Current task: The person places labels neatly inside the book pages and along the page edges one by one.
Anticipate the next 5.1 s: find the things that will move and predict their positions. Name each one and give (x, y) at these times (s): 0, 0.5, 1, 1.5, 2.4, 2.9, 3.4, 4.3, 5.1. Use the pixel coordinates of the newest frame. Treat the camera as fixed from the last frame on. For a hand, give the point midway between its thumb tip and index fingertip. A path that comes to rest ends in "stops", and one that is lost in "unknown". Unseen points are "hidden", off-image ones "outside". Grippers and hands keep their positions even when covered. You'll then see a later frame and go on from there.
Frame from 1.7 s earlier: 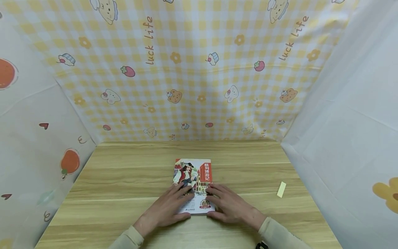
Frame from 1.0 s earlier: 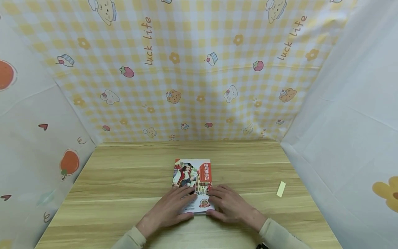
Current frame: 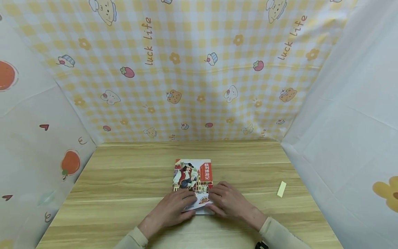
illustrated paperback book: (193, 186) (193, 186) (193, 186) (193, 186) (192, 186) (192, 185) (191, 185) (187, 184) (180, 184)
left hand: (194, 207) (194, 206) (193, 205) (192, 204) (188, 195) (185, 190) (180, 188) (167, 190) (157, 197)
right hand: (205, 204) (205, 203) (206, 201) (210, 193) (210, 199) (206, 203) stops

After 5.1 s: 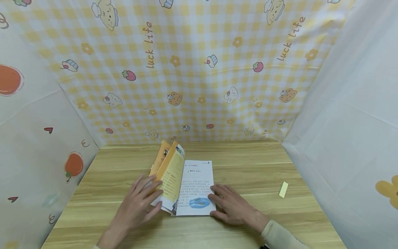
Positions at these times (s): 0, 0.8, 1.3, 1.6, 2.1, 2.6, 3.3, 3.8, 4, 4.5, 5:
left hand: (159, 198) (157, 201) (162, 197) (166, 195) (173, 191) (176, 191) (183, 199) (184, 202) unknown
right hand: (207, 206) (207, 206) (207, 206) (207, 206) (207, 206) (207, 206) (207, 206) (207, 206) (207, 206) (209, 205) (216, 202)

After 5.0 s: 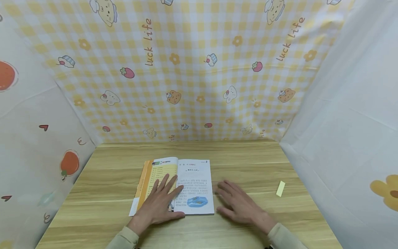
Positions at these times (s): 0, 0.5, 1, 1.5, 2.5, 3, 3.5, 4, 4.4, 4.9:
right hand: (214, 201) (228, 196) (245, 193) (259, 191) (274, 187) stops

